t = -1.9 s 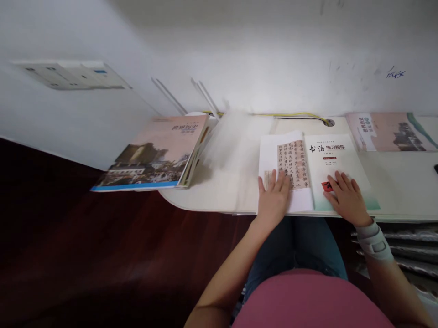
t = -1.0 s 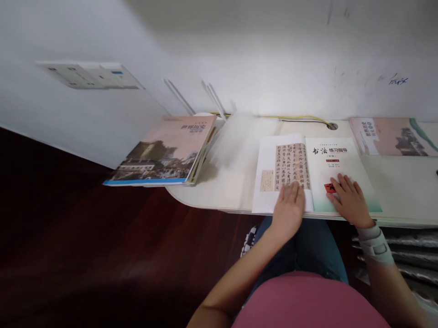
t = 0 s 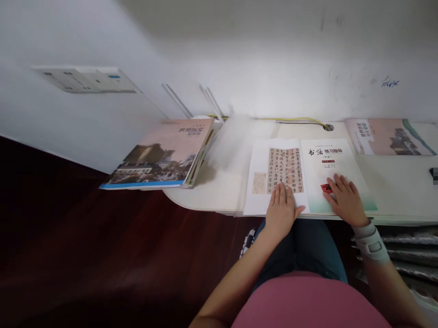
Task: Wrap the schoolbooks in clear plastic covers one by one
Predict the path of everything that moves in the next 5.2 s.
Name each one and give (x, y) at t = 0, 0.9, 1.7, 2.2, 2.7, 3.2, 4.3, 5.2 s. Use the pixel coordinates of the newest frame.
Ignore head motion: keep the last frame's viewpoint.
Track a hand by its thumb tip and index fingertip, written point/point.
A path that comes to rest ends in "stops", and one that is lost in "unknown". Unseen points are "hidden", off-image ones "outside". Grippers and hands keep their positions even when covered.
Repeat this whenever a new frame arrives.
white and green calligraphy book: (310, 177) (326, 181) (322, 182) (312, 186) (309, 181) (313, 179) stops
clear plastic book cover: (303, 179) (275, 185) (321, 184) (312, 186) (310, 182) (314, 180) stops
left hand: (303, 207)/(289, 189) (260, 200)/(262, 188) (303, 175)/(292, 163) (288, 145)/(283, 151) (283, 144)/(286, 139) (310, 170)/(304, 156) (313, 175)/(308, 162) (290, 149)/(289, 138)
right hand: (328, 194)/(329, 179) (304, 219)/(296, 202) (360, 195)/(376, 179) (354, 164)/(353, 163) (353, 157)/(351, 159) (353, 153)/(349, 151) (319, 174)/(320, 163) (349, 153)/(344, 151)

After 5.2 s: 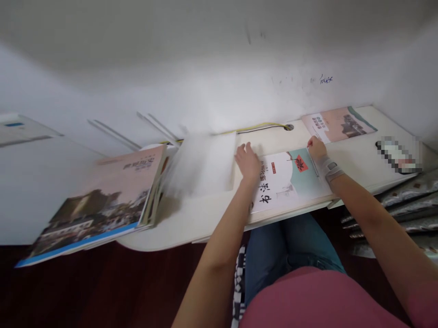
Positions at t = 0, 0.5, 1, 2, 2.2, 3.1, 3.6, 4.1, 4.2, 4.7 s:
clear plastic book cover: (287, 180) (286, 182) (287, 183) (285, 181) (283, 180) (281, 174) (284, 180) stops
left hand: (255, 156)/(251, 145) (287, 165)/(277, 155) (277, 165)/(272, 154) (248, 160)/(240, 146) (247, 160)/(247, 148) (244, 156)/(241, 160) (249, 159)/(244, 151) (278, 167)/(271, 155) stops
right hand: (312, 145)/(307, 144) (293, 148)/(291, 145) unknown

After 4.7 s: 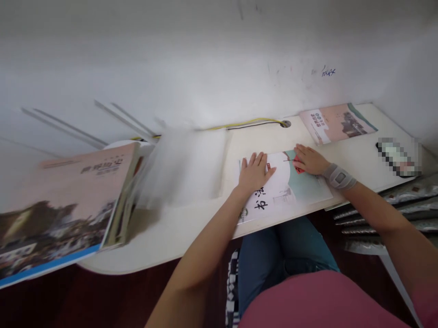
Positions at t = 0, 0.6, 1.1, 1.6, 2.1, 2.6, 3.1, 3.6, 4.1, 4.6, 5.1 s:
white and green calligraphy book: (283, 184) (281, 182) (279, 181) (279, 181) (335, 119) (337, 119) (339, 120) (338, 124) stops
clear plastic book cover: (284, 185) (282, 183) (280, 182) (280, 182) (335, 119) (337, 119) (339, 120) (338, 124) stops
clear plastic book cover: hidden hidden hidden hidden hidden hidden hidden (183, 164) (169, 173) (220, 151) (259, 186)
left hand: (274, 168)/(267, 155) (259, 150)/(254, 156) unknown
right hand: (291, 164)/(292, 150) (297, 161)/(298, 148) (297, 161)/(298, 148) (307, 155)/(307, 145) (336, 172)/(330, 171) (332, 172)/(328, 171) (334, 173)/(330, 171) (326, 176)/(324, 172) (261, 202)/(259, 181) (325, 168)/(319, 152) (314, 204)/(308, 185)

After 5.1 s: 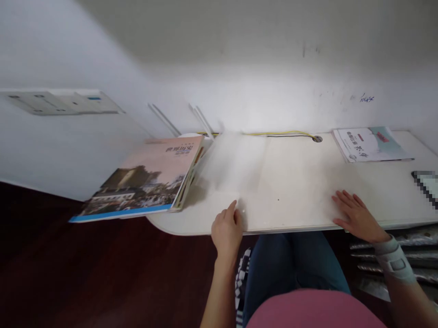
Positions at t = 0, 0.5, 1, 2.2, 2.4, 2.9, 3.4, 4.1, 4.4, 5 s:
pink history book with blue stripe: (145, 178) (151, 177) (147, 181) (139, 95) (259, 127) (286, 178) (284, 183) (277, 184) (276, 184) (267, 184)
left hand: (235, 212)/(234, 202) (190, 198)/(187, 186) (174, 195)/(172, 196) (20, 209)/(9, 203) (194, 189)/(196, 182) (263, 193)/(265, 192) (259, 198)/(260, 186) (248, 214)/(243, 192) (225, 204)/(215, 190) (300, 199)/(299, 185)
right hand: (336, 218)/(332, 198) (344, 204)/(345, 187) (340, 201)/(340, 189) (324, 200)/(322, 187) (317, 203)/(309, 195) (299, 215)/(293, 201) (330, 199)/(331, 188) stops

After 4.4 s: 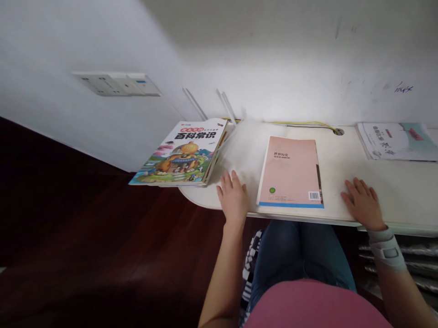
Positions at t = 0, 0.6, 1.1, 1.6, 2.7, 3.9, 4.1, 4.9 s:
pink history book with blue stripe: (292, 172) (282, 172) (281, 173) (283, 173) (291, 175) (292, 175) stops
left hand: (243, 184)/(235, 171) (314, 189)/(314, 176) (272, 185)/(255, 174) (270, 187)/(261, 179) (341, 198)/(336, 181) (349, 198)/(338, 180) (350, 197)/(338, 179) (349, 199)/(344, 184)
right hand: (344, 194)/(347, 182) (344, 193)/(347, 181) (344, 193)/(347, 182) (344, 194)/(347, 182) (351, 199)/(355, 187) (362, 196)/(353, 183) (366, 196)/(362, 180) (354, 197)/(350, 187)

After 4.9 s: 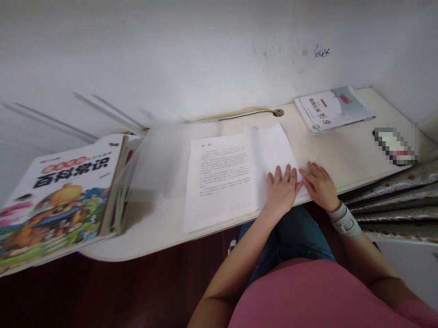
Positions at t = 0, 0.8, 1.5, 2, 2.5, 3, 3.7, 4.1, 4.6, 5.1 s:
pink history book with blue stripe: (244, 176) (245, 174) (244, 178) (245, 175) (246, 177) (247, 176) (249, 177) (253, 176) stops
left hand: (301, 183)/(295, 169) (284, 155)/(284, 143) (282, 146)/(283, 134) (281, 164)/(281, 151) (274, 202)/(271, 177) (269, 211)/(272, 183) (271, 205)/(280, 192) (276, 212)/(283, 191) (275, 159)/(263, 141) (285, 178)/(278, 158)
right hand: (304, 180)/(299, 170) (299, 187)/(297, 183) unknown

